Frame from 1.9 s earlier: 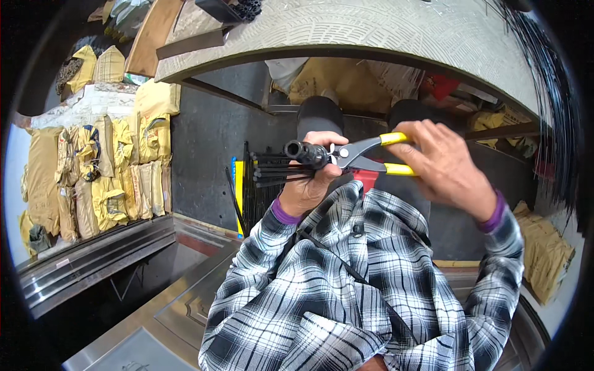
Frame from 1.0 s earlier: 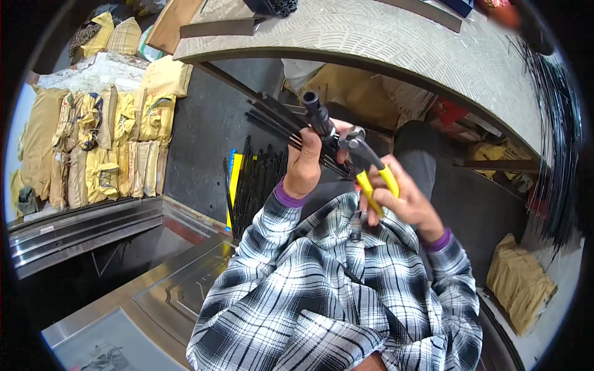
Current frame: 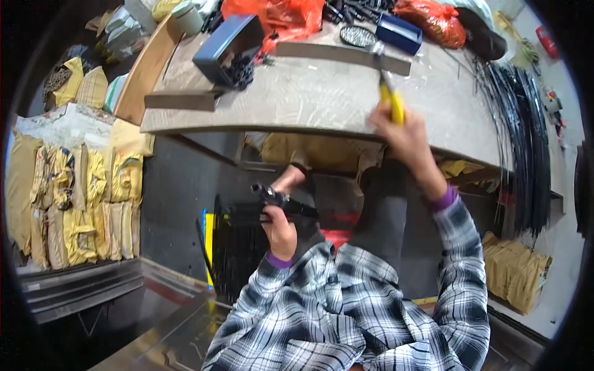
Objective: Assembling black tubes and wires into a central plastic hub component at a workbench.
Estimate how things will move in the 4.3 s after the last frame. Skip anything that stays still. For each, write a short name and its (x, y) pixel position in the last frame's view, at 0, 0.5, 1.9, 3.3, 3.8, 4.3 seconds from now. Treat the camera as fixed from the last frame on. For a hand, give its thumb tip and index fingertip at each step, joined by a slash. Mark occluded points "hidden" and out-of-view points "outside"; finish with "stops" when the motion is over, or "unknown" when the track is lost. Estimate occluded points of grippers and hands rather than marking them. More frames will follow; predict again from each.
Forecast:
yellow-handled end-cutting pliers: (387, 87) (361, 21) (384, 216) (366, 232) (368, 228) (369, 254)
black umbrella rib assembly with tubular runner and tie wire: (278, 204) (279, 201) (313, 244) (289, 240) (290, 245) (284, 249)
left hand: (271, 206)/(297, 180) (280, 204)/(307, 186) (330, 252)/(345, 223) (303, 245)/(325, 217) (304, 250)/(322, 208) (296, 263)/(326, 224)
right hand: (373, 117)/(379, 112) (364, 36)/(369, 32) (353, 227)/(356, 224) (391, 217)/(379, 204) (398, 211)/(383, 192) (404, 260)/(383, 250)

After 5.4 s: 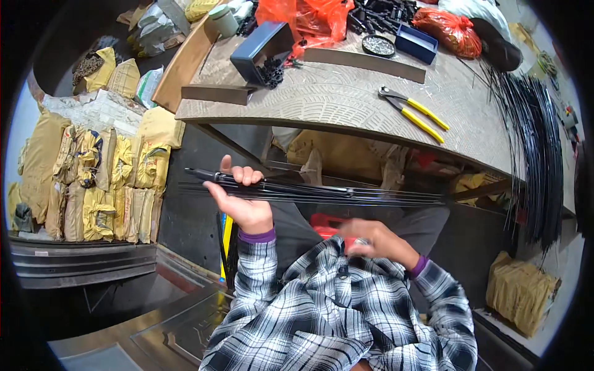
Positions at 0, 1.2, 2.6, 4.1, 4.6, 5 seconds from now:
black umbrella rib assembly with tubular runner and tie wire: (297, 193) (338, 203) (335, 171) (422, 157) (408, 164) (400, 180)
small round black plastic hub: hidden hidden (336, 90) (424, 142) (415, 155) (403, 167)
left hand: (203, 182)/(229, 156) (338, 202)/(339, 200) (344, 176)/(341, 150) (425, 164)/(420, 151) (414, 173)/(408, 144) (406, 181)/(402, 158)
right hand: (346, 258)/(343, 235) (343, 217)/(351, 208) (344, 96)/(333, 72) (433, 166)/(432, 140) (419, 165)/(424, 153) (410, 182)/(405, 162)

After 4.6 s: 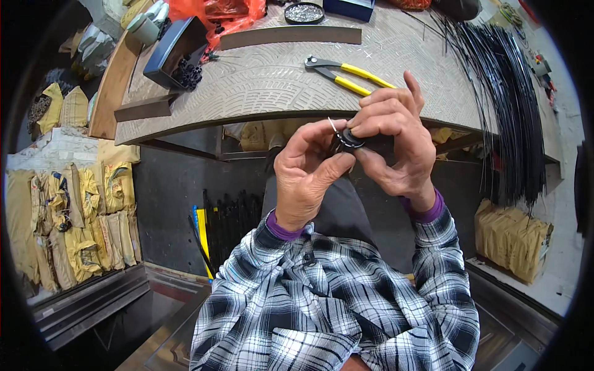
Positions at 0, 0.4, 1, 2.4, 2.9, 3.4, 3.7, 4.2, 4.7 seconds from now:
yellow-handled end-cutting pliers: (347, 75) (347, 75) (347, 75) (347, 75) (347, 75) (347, 75) (337, 70) (288, 183) (300, 206)
black umbrella rib assembly with tubular runner and tie wire: (343, 149) (334, 173) (284, 213) (263, 222) (259, 228) (252, 228) (248, 215) (244, 209) (255, 214)
small round black plastic hub: (351, 137) (336, 156) (284, 203) (239, 219) (245, 227) (239, 222) (240, 208) (237, 203) (250, 209)
left hand: (353, 159)/(341, 124) (337, 176)/(331, 146) (277, 223)/(288, 192) (248, 219)/(233, 192) (260, 237)/(245, 213) (250, 247)/(268, 203) (228, 223)/(270, 190) (232, 221)/(260, 196) (244, 227)/(270, 193)
right hand: (359, 147)/(360, 135) (347, 172)/(342, 146) (286, 225)/(298, 201) (262, 217)/(256, 201) (273, 222)/(263, 215) (324, 137)/(322, 121) (347, 76)/(362, 70) (328, 148)/(297, 135) (330, 175)/(314, 171)

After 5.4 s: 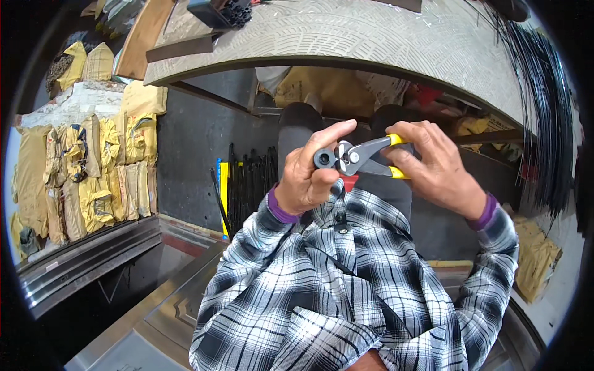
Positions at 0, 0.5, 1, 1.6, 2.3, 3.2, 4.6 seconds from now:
yellow-handled end-cutting pliers: (384, 157) (392, 175) (404, 162) (402, 194) (385, 153) outside (385, 118)
black umbrella rib assembly with tubular runner and tie wire: (329, 165) (332, 179) (344, 171) (340, 180) (327, 162) (336, 151) (323, 157)
small round black plastic hub: (324, 159) (328, 175) (340, 167) (339, 175) (324, 157) (338, 146) (322, 150)
left hand: (338, 185)/(340, 121) (351, 211)/(353, 156) (367, 198)/(366, 135) (353, 222)/(371, 164) (344, 183)/(347, 140) (329, 150)/(354, 128) (303, 156)/(341, 138)
right hand: (403, 171)/(398, 152) (413, 204)/(402, 173) (421, 165)/(414, 148) (422, 215)/(408, 189) (419, 167)/(401, 145) outside (334, 162)/(340, 145)

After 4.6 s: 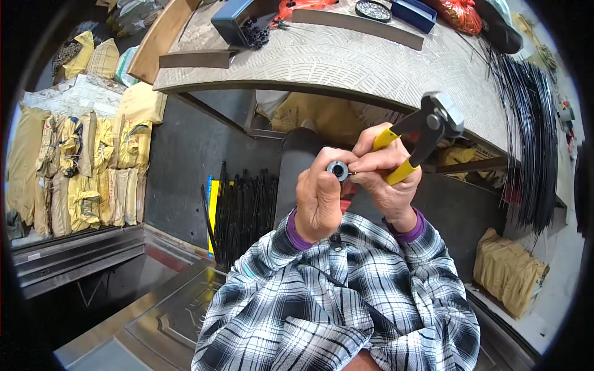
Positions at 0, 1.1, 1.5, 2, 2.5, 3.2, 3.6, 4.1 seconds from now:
yellow-handled end-cutting pliers: (404, 147) (363, 135) (363, 168) (369, 160) (380, 181) (375, 158) (434, 69) (444, 79)
black umbrella rib assembly with tubular runner and tie wire: (339, 177) (311, 174) (310, 173) (313, 173) (313, 178) (287, 173) (108, 246) hidden
small round black plastic hub: (338, 171) (307, 167) (306, 167) (309, 166) (310, 171) (286, 164) hidden hidden
left hand: (326, 174)/(352, 162) (299, 174)/(325, 158) (299, 174)/(326, 160) (303, 174)/(326, 151) (298, 178)/(332, 156) (283, 175)/(296, 138) (93, 273)/(89, 228) (262, 176)/(245, 163)
right hand: (348, 182)/(354, 167) (331, 172)/(333, 156) (385, 171)/(381, 161) (401, 160)/(384, 131) (403, 194)/(386, 183) (401, 172)/(385, 152) (447, 77)/(446, 64) (506, 137)/(526, 128)

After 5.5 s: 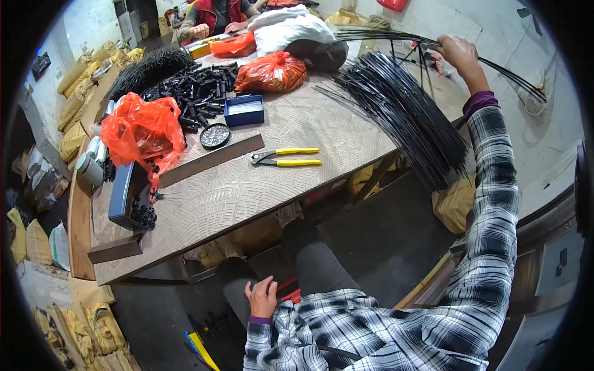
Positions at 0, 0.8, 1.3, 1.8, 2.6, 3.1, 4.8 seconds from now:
bundle of loose black umbrella ribs: (444, 45) (482, 41) (500, 51) (524, 114) (266, 70) (242, 158) (230, 157)
left hand: (274, 285)/(272, 280) (289, 281)/(286, 275) (321, 138)/(343, 151) (303, 32)/(328, 41) (268, 60)/(298, 74) (248, 136)/(259, 121) (204, 119)/(227, 124)
right hand: (437, 47)/(443, 46) (482, 44)/(494, 46) (505, 54)/(510, 47) (535, 149)/(537, 137) (325, 121)/(309, 100) (260, 210)/(251, 211) (256, 157)/(254, 159)

